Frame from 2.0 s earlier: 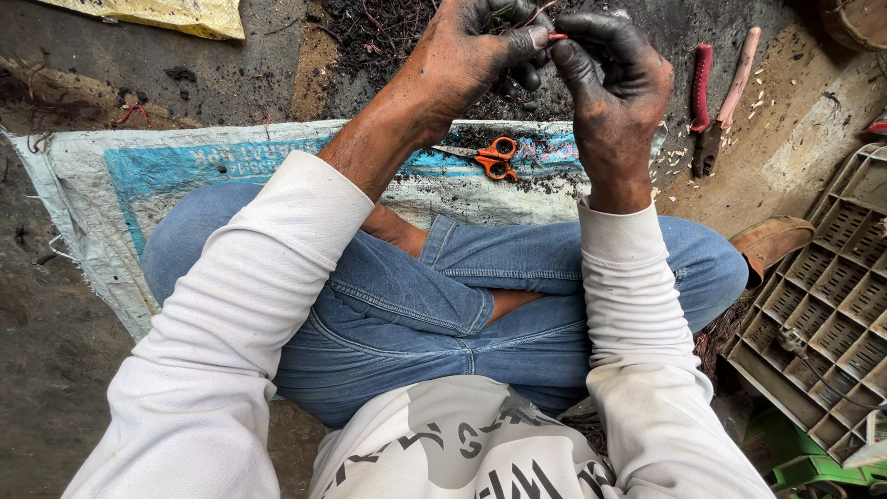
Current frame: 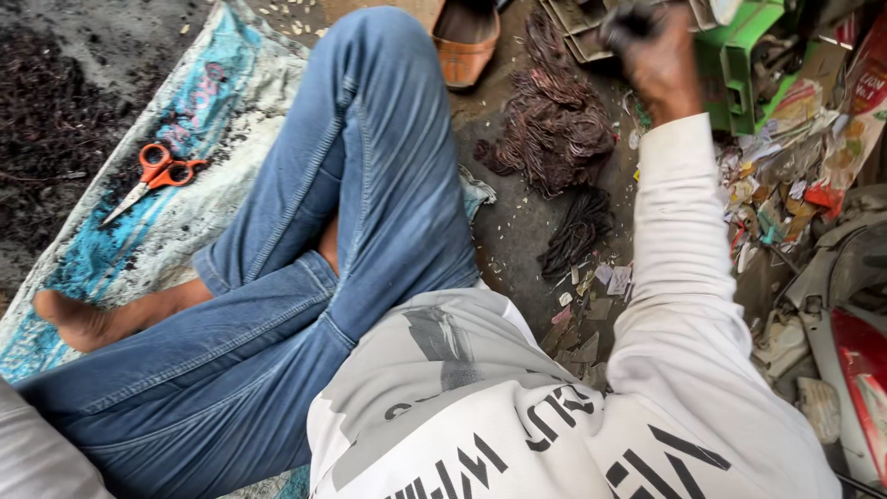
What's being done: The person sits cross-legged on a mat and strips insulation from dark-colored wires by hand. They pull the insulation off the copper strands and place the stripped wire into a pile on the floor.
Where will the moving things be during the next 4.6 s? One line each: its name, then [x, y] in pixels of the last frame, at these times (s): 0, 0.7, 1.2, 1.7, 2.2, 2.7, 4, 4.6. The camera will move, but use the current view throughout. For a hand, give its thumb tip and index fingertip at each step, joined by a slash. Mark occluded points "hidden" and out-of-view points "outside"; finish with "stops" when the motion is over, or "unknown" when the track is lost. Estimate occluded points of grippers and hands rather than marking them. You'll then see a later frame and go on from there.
left hand: [74, 141]/[91, 119] [39, 164]/[49, 143] unknown
right hand: [604, 31]/[609, 19] [563, 160]/[565, 153] [521, 175]/[526, 169] [528, 180]/[526, 168] [582, 75]/[615, 54] outside outside outside

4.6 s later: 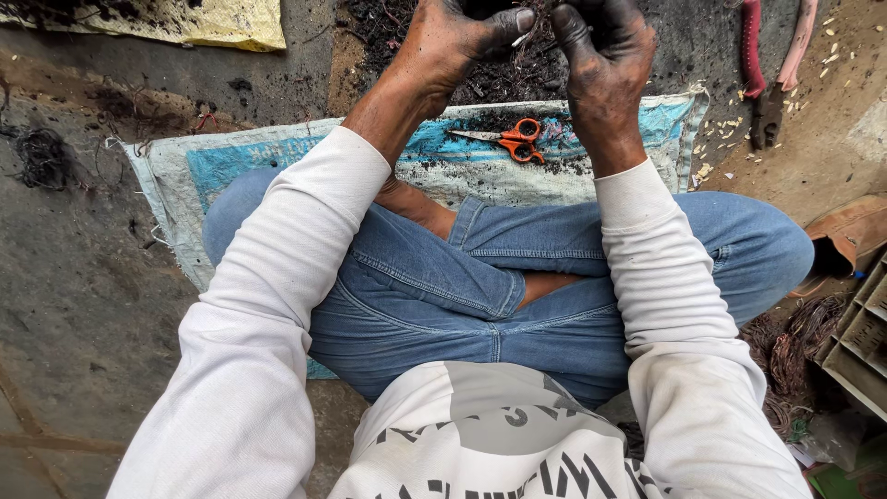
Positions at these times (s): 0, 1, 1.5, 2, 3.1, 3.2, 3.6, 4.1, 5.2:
small bunch of thin copper wire: [534, 28] [537, 13] [541, 10] [535, 8] [544, 1] [546, 1] outside [531, 3] [540, 14]
left hand: [525, 23]/[517, 7] [526, 31]/outside [524, 34]/[511, 6] [521, 28]/outside [526, 13]/outside [525, 13]/outside [528, 21]/[521, 3] [517, 17]/outside [527, 32]/[522, 3]
right hand: [560, 15]/[558, 0] [547, 18]/outside [567, 8]/[554, 7] [577, 9]/outside [548, 20]/[552, 4] [554, 17]/[553, 5] [553, 17]/[554, 7] [576, 16]/outside [533, 65]/outside

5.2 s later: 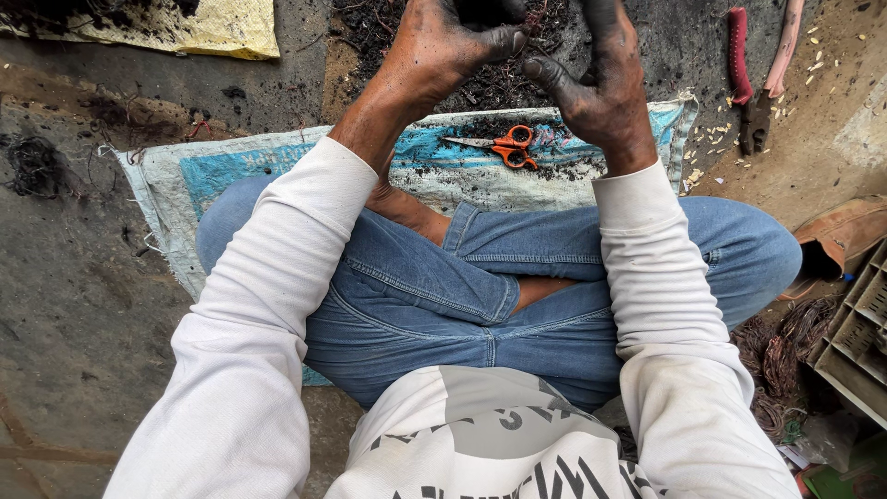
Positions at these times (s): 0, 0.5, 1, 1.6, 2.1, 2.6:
small bunch of thin copper wire: [534, 22] [530, 23] [541, 27] [551, 15] stops
left hand: [521, 39]/[516, 11] [523, 39]/[514, 17] [535, 33]/[527, 21] outside [533, 29]/[516, 13] [537, 28]/[522, 15]
right hand: [527, 72]/outside [535, 30]/[541, 17] [536, 27]/[542, 22] [564, 22]/[567, 10] [559, 16]/[565, 3] [557, 20]/[562, 10]

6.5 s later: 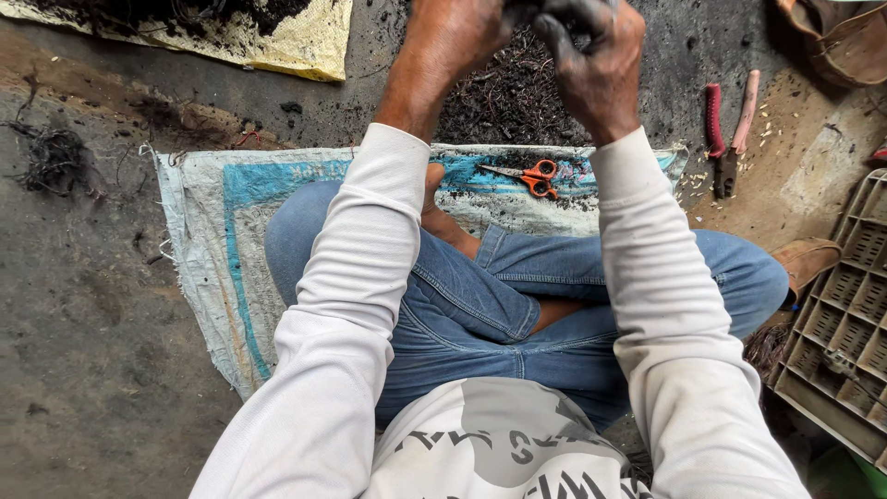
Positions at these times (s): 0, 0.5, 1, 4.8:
right hand: [537, 18]/[543, 17] [488, 58]/[497, 51] [510, 57]/[507, 61] [529, 23]/[526, 18]

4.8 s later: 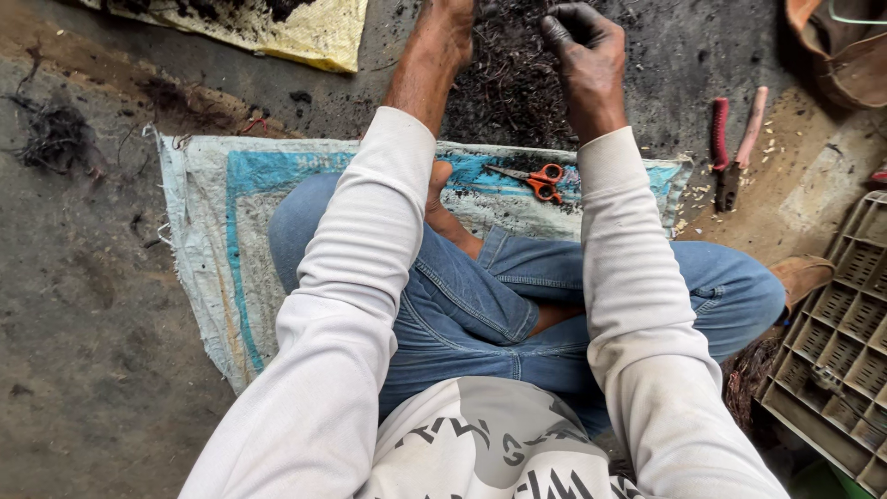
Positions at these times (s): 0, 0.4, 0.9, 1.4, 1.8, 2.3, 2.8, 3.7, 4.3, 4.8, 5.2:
left hand: outside outside outside outside [564, 13]/outside outside outside outside outside outside outside
right hand: [548, 24]/[544, 19] outside outside/[616, 10] [548, 32]/[556, 25] [591, 29]/[587, 30] [601, 35]/[595, 16] [603, 23]/[593, 7] [628, 15]/[635, 8] [505, 19]/[524, 2] [551, 21]/[554, 30] outside/[570, 7]

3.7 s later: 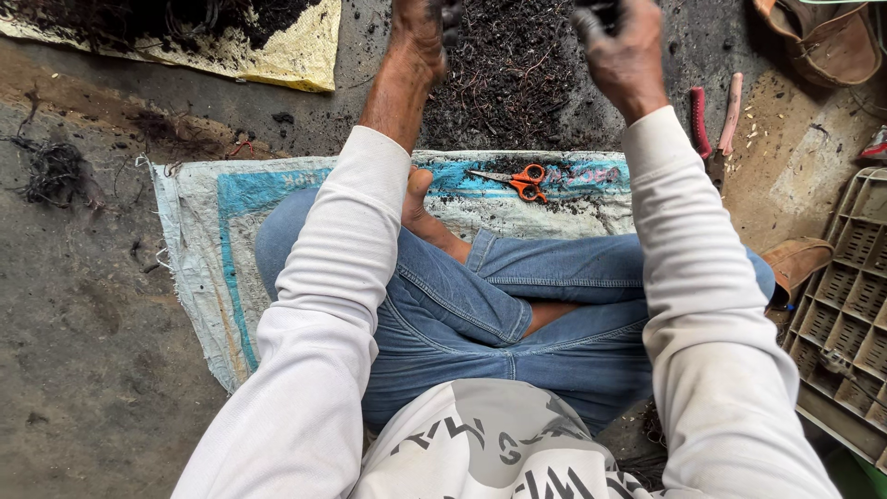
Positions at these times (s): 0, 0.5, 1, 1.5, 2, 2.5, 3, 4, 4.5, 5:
left hand: outside outside outside/[479, 8] outside/[488, 5] outside outside outside outside outside outside
right hand: [581, 14]/[587, 7] [471, 30]/[487, 12] [507, 26]/[511, 34] [530, 1]/[523, 11] unknown

